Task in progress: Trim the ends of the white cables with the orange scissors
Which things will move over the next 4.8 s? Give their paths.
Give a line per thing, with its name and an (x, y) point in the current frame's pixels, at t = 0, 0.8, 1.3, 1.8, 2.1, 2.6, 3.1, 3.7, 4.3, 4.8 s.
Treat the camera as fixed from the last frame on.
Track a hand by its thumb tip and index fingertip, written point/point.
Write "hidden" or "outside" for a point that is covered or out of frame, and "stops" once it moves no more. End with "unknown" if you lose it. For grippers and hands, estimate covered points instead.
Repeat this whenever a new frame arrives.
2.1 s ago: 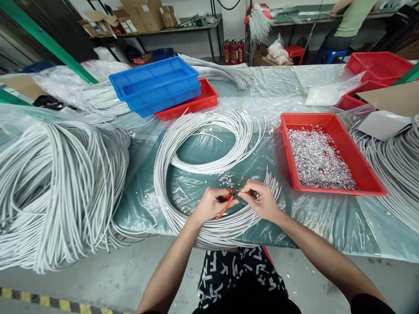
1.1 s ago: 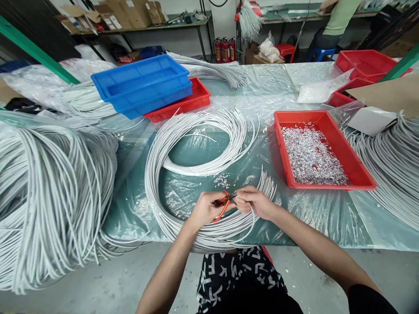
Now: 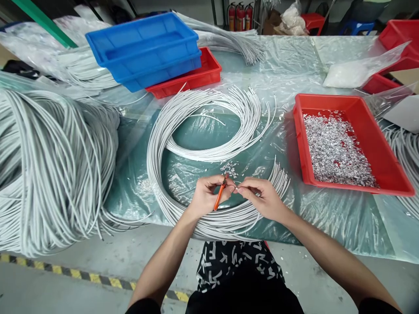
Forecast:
orange scissors: (221, 190) (223, 192) (227, 193) (228, 193) (227, 192) (226, 191) (225, 192) (229, 189) stops
white cable: (244, 188) (244, 190) (245, 192) (245, 192) (244, 191) (245, 189) (244, 190) (251, 185) stops
left hand: (239, 191)/(235, 192) (236, 193)/(237, 191) (235, 193)/(235, 195) (233, 192)/(229, 199) (232, 192)/(232, 196) (237, 195)/(237, 191) (236, 192)/(235, 195) (241, 192)/(231, 194) (242, 196)/(226, 200) (241, 195)/(230, 198)
right hand: (238, 189)/(236, 197) (239, 190)/(240, 198) (240, 192)/(241, 196) (240, 190)/(241, 195) (240, 190)/(240, 194) (240, 188)/(240, 196) (239, 189)/(239, 195) (249, 177)/(244, 185) (248, 181)/(242, 189) (246, 183)/(243, 187)

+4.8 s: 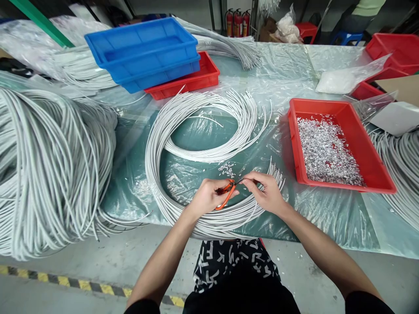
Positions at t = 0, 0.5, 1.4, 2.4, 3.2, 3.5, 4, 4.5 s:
orange scissors: (228, 188) (229, 189) (231, 190) (225, 190) (220, 188) (219, 186) stops
white cable: (248, 181) (249, 181) (250, 185) (243, 185) (240, 186) stops
left hand: (238, 194)/(228, 197) (238, 195)/(227, 198) (240, 197)/(228, 198) (236, 192)/(232, 191) stops
right hand: (243, 181)/(240, 186) (246, 181)/(244, 188) (244, 185)/(247, 194) (235, 187)/(241, 194) (234, 188)/(237, 193) stops

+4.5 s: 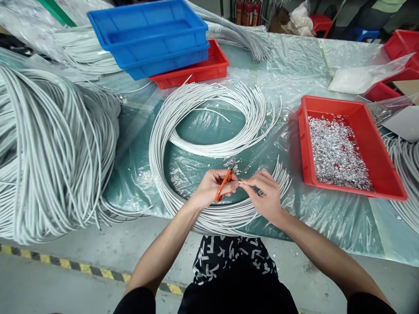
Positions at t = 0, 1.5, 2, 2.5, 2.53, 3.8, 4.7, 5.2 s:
orange scissors: (224, 182) (225, 182) (224, 182) (225, 180) (226, 180) (235, 186) stops
white cable: (246, 183) (246, 183) (245, 183) (247, 182) (247, 182) (255, 179) stops
left hand: (242, 188)/(237, 186) (242, 187)/(235, 185) (238, 186)/(233, 186) (242, 183)/(238, 181) (243, 185)/(238, 181) (245, 191)/(232, 193) (244, 190)/(227, 193) (244, 189)/(227, 192)
right hand: (241, 184)/(242, 188) (241, 182)/(241, 187) (239, 183)/(240, 187) (243, 181)/(242, 188) (243, 181)/(242, 188) (252, 176)/(253, 192) stops

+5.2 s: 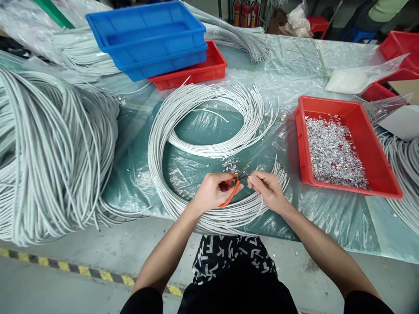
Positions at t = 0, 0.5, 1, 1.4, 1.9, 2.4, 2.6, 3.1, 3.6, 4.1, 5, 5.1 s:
orange scissors: (233, 185) (233, 185) (233, 184) (234, 185) (232, 186) (232, 186) (233, 186) (231, 184) (225, 185) stops
white cable: (254, 179) (253, 179) (253, 178) (254, 179) (253, 179) (253, 179) (253, 179) (253, 177) (248, 180) (245, 181) stops
left hand: (242, 188)/(225, 192) (242, 188)/(226, 192) (240, 185)/(225, 191) (241, 188)/(226, 192) (241, 191)/(229, 195) (241, 191)/(227, 194) (240, 190)/(226, 193) (239, 185)/(227, 191) (239, 184)/(236, 184) (241, 187)/(239, 182) (239, 185)/(234, 185) (239, 186)/(234, 185)
right hand: (251, 175)/(251, 190) (251, 176)/(251, 190) (251, 175)/(251, 189) (250, 176)/(251, 189) (250, 177)/(249, 188) (251, 178)/(249, 187) (251, 178)/(250, 187) (251, 177)/(249, 187) (245, 179)/(243, 188) (240, 183)/(238, 189) stops

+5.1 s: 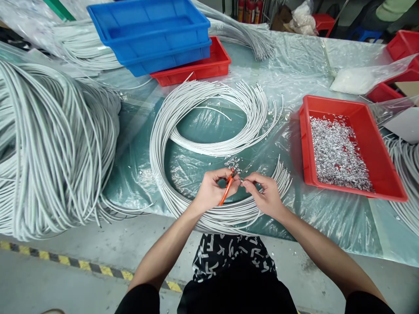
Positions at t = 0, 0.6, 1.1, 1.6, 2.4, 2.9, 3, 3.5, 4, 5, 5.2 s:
white cable: (247, 182) (248, 183) (250, 182) (251, 179) (254, 180) (253, 180) (252, 181) (250, 183) (250, 185) (256, 178) (257, 178)
left hand: (243, 185)/(237, 184) (242, 185)/(238, 185) (239, 182)/(238, 183) (236, 179)/(236, 177) (237, 178)/(234, 177) (243, 182)/(240, 179) (242, 183)/(241, 180) (245, 187)/(242, 184) (247, 190)/(240, 188) (244, 188)/(230, 191) (245, 188)/(230, 190)
right hand: (244, 181)/(244, 190) (245, 181)/(242, 191) (246, 176)/(250, 192) (248, 175)/(248, 188) (250, 176)/(249, 189) (248, 179)/(245, 187) (247, 181)/(245, 187) (244, 185)/(246, 192) (244, 187)/(249, 195) (252, 178)/(249, 181) (253, 178)/(250, 179)

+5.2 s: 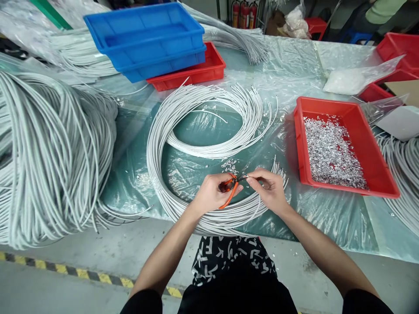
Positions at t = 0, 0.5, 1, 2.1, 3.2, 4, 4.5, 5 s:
left hand: (241, 189)/(226, 192) (241, 191)/(226, 194) (241, 190)/(227, 193) (240, 184)/(229, 188) (242, 190)/(227, 194) (241, 188)/(226, 194) (240, 187)/(230, 192) (236, 182)/(233, 186)

